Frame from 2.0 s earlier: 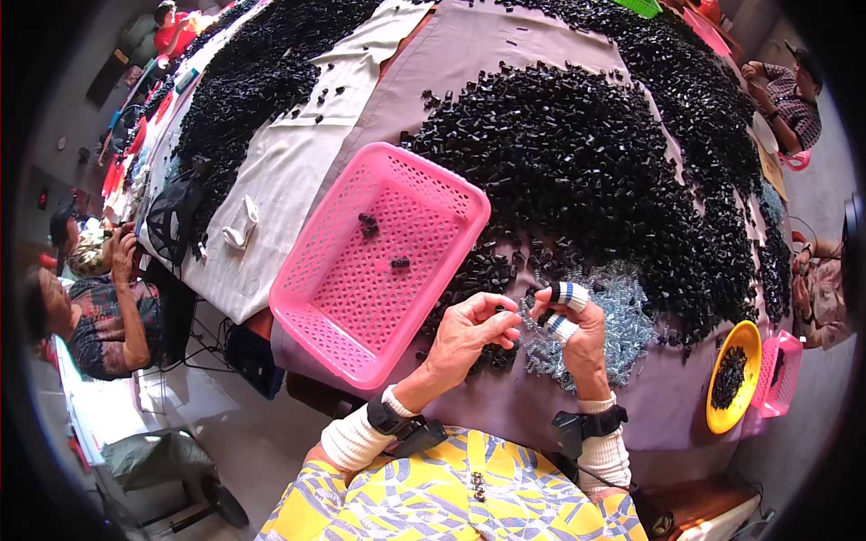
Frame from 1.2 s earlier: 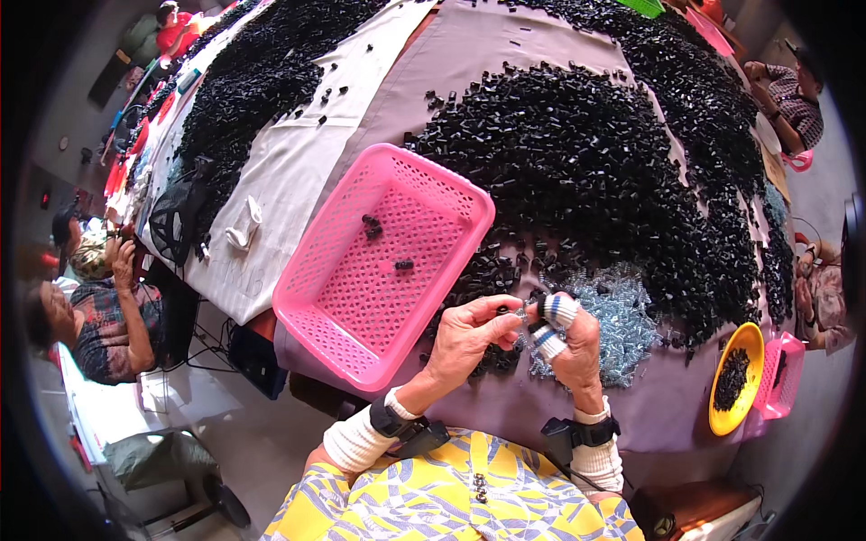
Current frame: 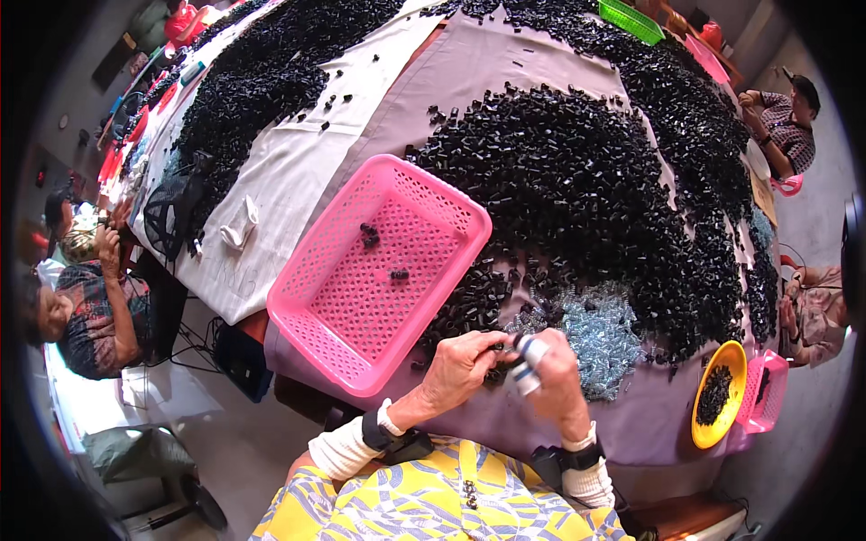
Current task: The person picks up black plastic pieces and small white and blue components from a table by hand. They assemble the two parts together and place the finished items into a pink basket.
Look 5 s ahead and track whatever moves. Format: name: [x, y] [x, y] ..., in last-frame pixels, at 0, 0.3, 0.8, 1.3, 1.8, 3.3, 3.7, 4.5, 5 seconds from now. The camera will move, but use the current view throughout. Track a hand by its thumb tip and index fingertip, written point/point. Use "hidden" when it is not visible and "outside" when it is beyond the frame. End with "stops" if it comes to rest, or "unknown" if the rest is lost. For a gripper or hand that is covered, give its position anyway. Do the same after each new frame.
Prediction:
black plastic clip piece: [498, 348] [486, 335] [493, 323] [479, 319] [484, 321] hidden hidden hidden [481, 321]
left hand: [491, 349]/[502, 330] [486, 342]/[493, 326] [497, 331]/[502, 319] [484, 326]/[488, 312] [488, 327]/[494, 317] [448, 288]/[459, 271] [433, 280]/[441, 259] [466, 319]/[472, 303] [489, 331]/[499, 309]
right hand: [518, 363]/[518, 343] [546, 321]/[541, 310] [537, 320]/[535, 304] [511, 323]/[509, 313] [502, 345]/[499, 329] [470, 311]/[481, 301] [460, 306]/[475, 294] [484, 338]/[489, 331] [510, 347]/[513, 312]

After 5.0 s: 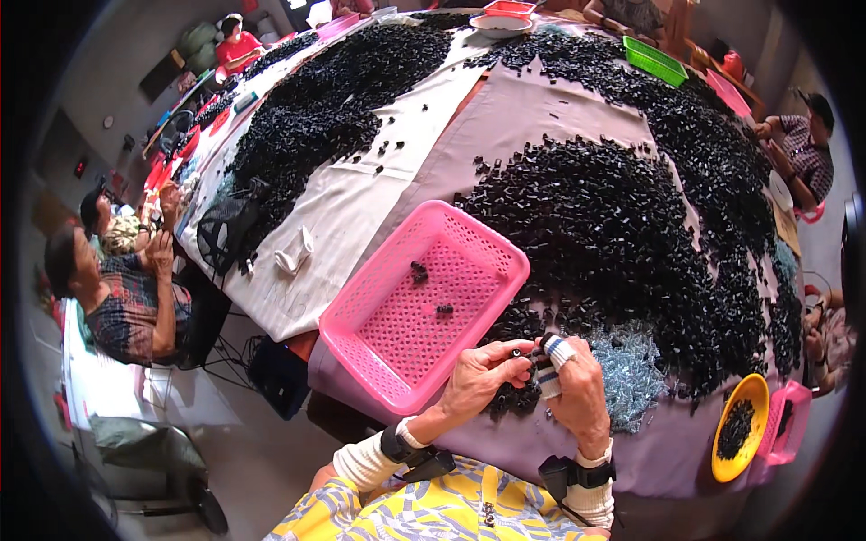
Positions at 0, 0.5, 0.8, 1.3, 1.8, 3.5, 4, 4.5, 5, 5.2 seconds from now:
black plastic clip piece: [516, 353] [521, 356] [523, 356] [527, 358] [542, 360] [547, 358] [541, 359] [544, 358] stops
black plastic clip half: [539, 344] [532, 347] [536, 349] [539, 351] [553, 354] hidden hidden hidden hidden hidden
left hand: [522, 361]/[531, 343] [519, 366]/[529, 347] [523, 367]/[531, 348] [529, 365]/[538, 352] [538, 370]/[546, 354] [536, 368]/[548, 349] [530, 367]/[544, 347] [534, 367]/[545, 348] [535, 362]/[549, 342] [538, 360]/[551, 342]

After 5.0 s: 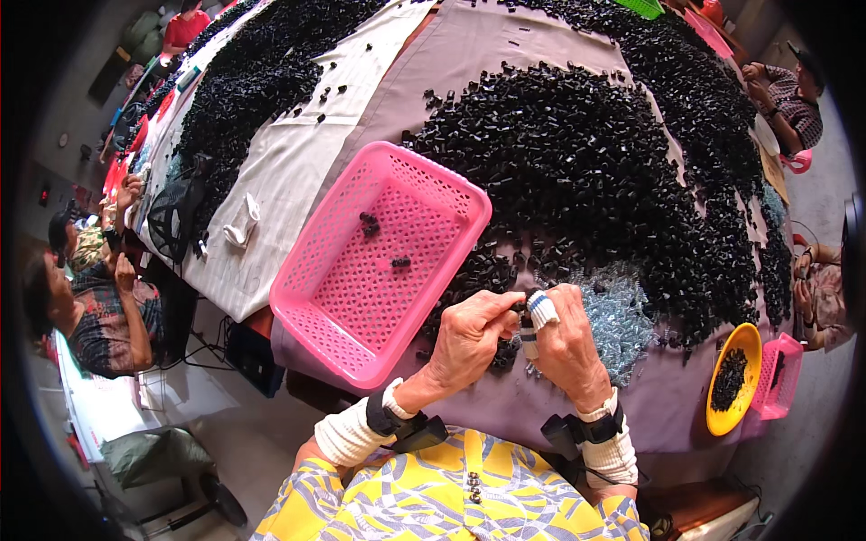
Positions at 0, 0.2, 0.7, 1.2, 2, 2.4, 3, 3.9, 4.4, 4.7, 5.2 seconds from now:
black plastic clip piece: [520, 306] [522, 307] [526, 307] [523, 302] [528, 306] [525, 307] [407, 264] [350, 249] stops
left hand: [509, 315]/[523, 292] [512, 312]/[525, 291] [517, 311]/[530, 293] [518, 306]/[526, 294] [515, 305]/[526, 311] [512, 303]/[527, 309] [401, 274]/[440, 266] [509, 310]/[515, 308] [509, 310]/[520, 306] [502, 321]/[509, 316] [518, 343]/[521, 336]
right hand: [532, 328]/[532, 302] [534, 328]/[534, 302] [541, 329]/[540, 307] [534, 323]/[535, 301] [524, 329]/[537, 312] [523, 330]/[537, 312] [572, 308]/[577, 290] [547, 313]/[550, 304] [552, 331]/[552, 310] [562, 307]/[559, 293] [539, 295]/[538, 290]

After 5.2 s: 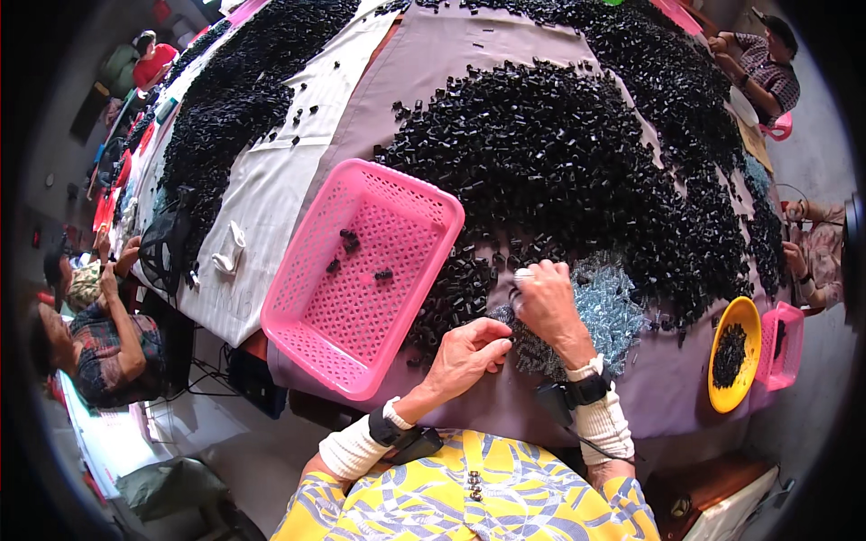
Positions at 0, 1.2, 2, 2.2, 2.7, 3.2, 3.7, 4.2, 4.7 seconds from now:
black plastic clip piece: hidden [510, 309] [516, 306] [519, 306] [517, 312] [494, 298] [492, 290] [485, 292] [501, 302]
left hand: [505, 341]/[508, 334] [503, 315]/[502, 305] [512, 314]/[508, 302] [514, 314]/[511, 302] [514, 320]/[516, 304] [498, 302]/[498, 288] [490, 300]/[489, 284] [485, 300]/[483, 286] [496, 307]/[497, 293]
right hand: [523, 292]/[522, 287] [533, 332]/[524, 315] [541, 316]/[533, 306] [543, 316]/[533, 304] [534, 318]/[529, 301] [523, 328]/[505, 300] [536, 321]/[511, 287] [520, 295]/[518, 290] [518, 326]/[515, 307]

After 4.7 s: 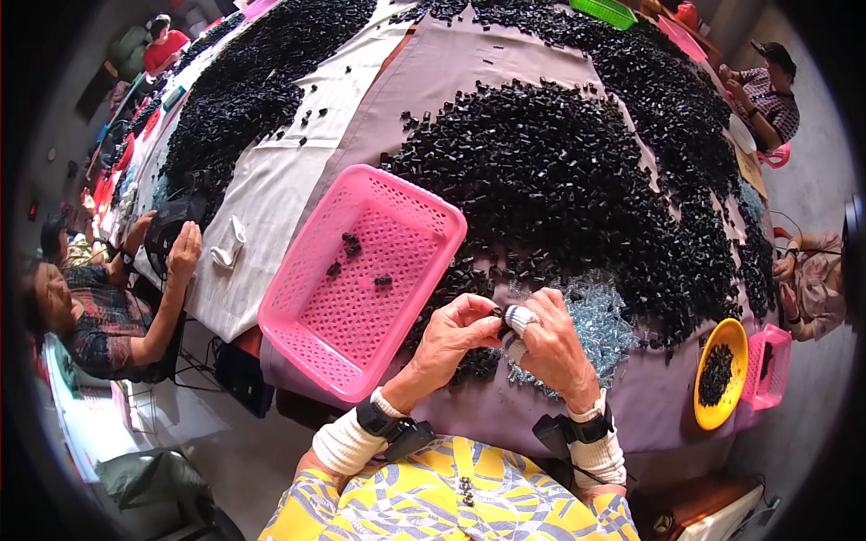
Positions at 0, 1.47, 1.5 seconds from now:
black plastic clip piece: [497, 314] [525, 314] [524, 314]
black plastic clip half: [506, 314] [535, 306] [535, 306]
left hand: [492, 318]/[494, 306] [515, 322]/[526, 297] [515, 321]/[526, 296]
right hand: [512, 337]/[510, 319] [532, 331]/[535, 302] [533, 331]/[535, 302]

